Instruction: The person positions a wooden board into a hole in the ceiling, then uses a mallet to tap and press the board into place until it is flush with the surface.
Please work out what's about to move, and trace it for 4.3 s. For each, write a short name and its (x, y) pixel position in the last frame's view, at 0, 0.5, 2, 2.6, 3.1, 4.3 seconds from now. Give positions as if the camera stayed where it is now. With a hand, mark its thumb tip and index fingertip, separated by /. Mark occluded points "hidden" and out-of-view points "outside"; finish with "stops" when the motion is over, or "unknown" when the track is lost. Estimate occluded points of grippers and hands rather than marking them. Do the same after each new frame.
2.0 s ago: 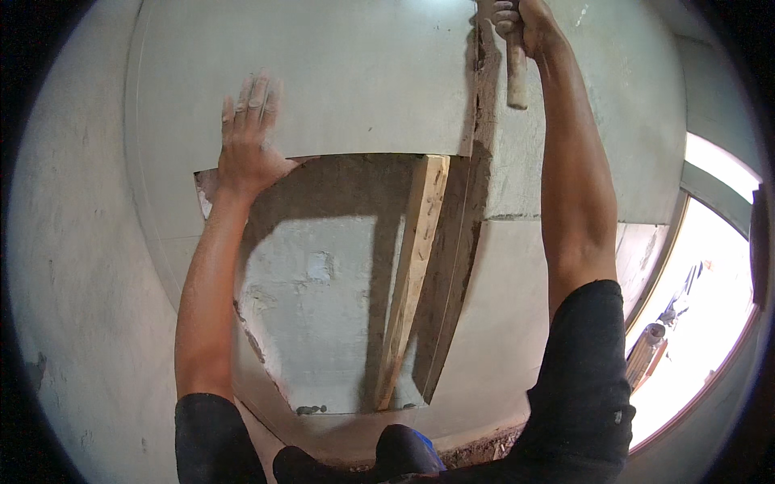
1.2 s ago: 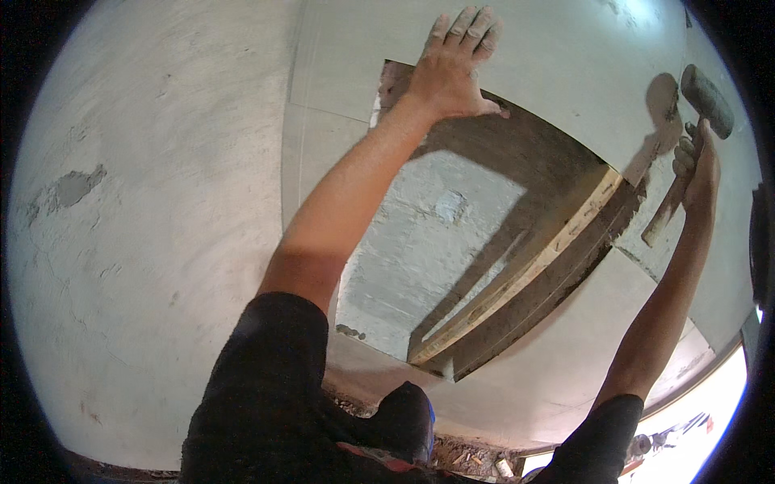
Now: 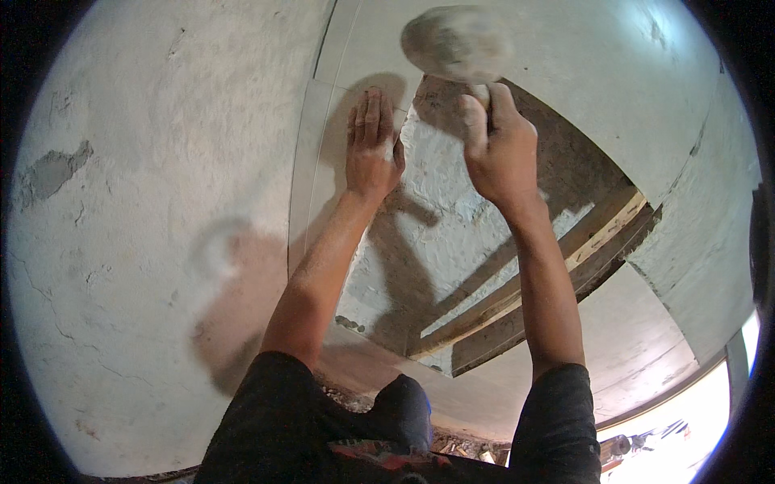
rubber mallet with wooden handle: (460, 51) (385, 54) (358, 19) (369, 23) (385, 13) (381, 21)
right hand: (462, 101)/(477, 97) (416, 80)/(437, 74) (400, 56)/(424, 54) (406, 53)/(431, 51) (416, 47)/(442, 50) (414, 57)/(440, 60)

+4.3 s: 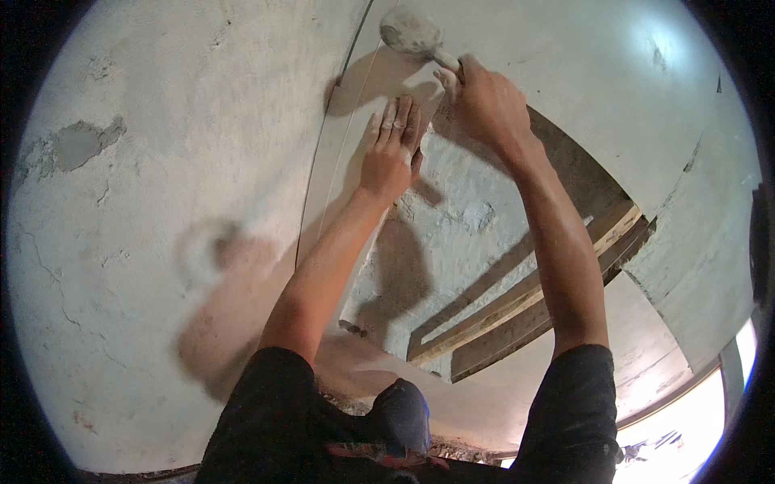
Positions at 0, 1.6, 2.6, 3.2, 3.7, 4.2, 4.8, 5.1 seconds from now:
rubber mallet with wooden handle: (414, 35) (500, 190) (463, 273) (470, 189) (472, 171) (420, 65) (419, 15) outside
left hand: (420, 147)/(417, 104) (429, 157)/(417, 106) (418, 138)/(407, 94) (410, 153)/(405, 96) (414, 151)/(405, 98) (416, 150)/(418, 107) (419, 119)/(408, 75) (426, 105)/(409, 57)
right hand: (443, 72)/(465, 76) (487, 228)/(495, 224) (460, 301)/(456, 310) (465, 213)/(448, 221) (466, 204)/(453, 213) (451, 111)/(465, 98) (443, 59)/(465, 63) (421, 35)/(450, 35)

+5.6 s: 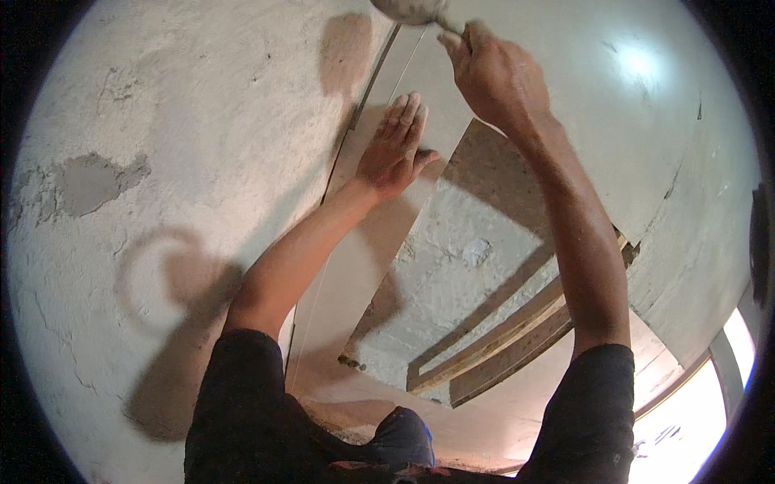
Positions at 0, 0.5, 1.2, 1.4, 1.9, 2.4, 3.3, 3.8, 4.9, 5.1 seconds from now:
rubber mallet with wooden handle: (414, 8) (441, 47) (456, 58) (480, 89) (490, 62) (509, 69) (453, 91) (459, 124) (457, 119) (451, 111)
left hand: (439, 156)/(429, 106) (444, 161)/(433, 108) (439, 158)/(428, 107) (443, 157)/(432, 106) (440, 154)/(430, 103) (445, 163)/(429, 106) (441, 167)/(422, 105) stops
right hand: (451, 48)/(474, 55) (458, 61)/(479, 63) (488, 103)/(511, 106) (498, 115)/(517, 117) (491, 106)/(513, 107) (499, 113)/(522, 110) (477, 139)/(496, 125) (476, 151)/(493, 137) (470, 147)/(491, 142) (473, 152)/(491, 147)

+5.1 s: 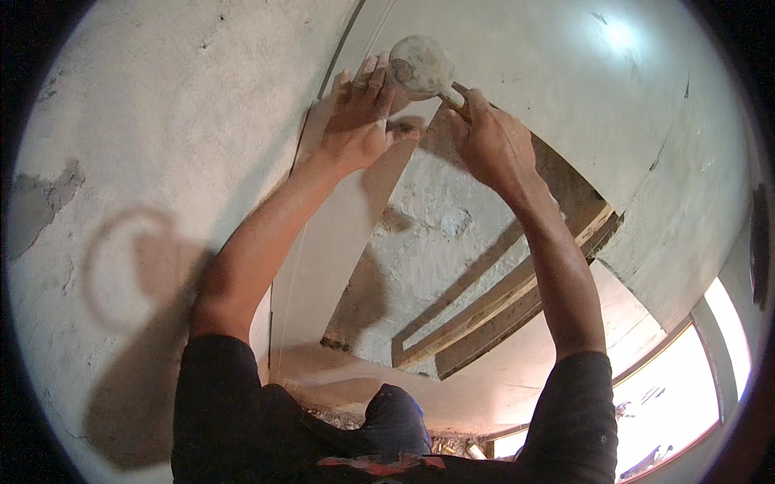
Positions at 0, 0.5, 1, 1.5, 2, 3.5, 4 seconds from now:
rubber mallet with wooden handle: (424, 70) (494, 180) (497, 167) (495, 185) (488, 214) (535, 264) (661, 238)
right hand: (449, 113)/(469, 107) (490, 216)/(497, 210) (488, 192)/(466, 205) (488, 210)/(468, 221) (486, 235)/(464, 247) (526, 288)/(507, 289) (651, 251)/(637, 246)

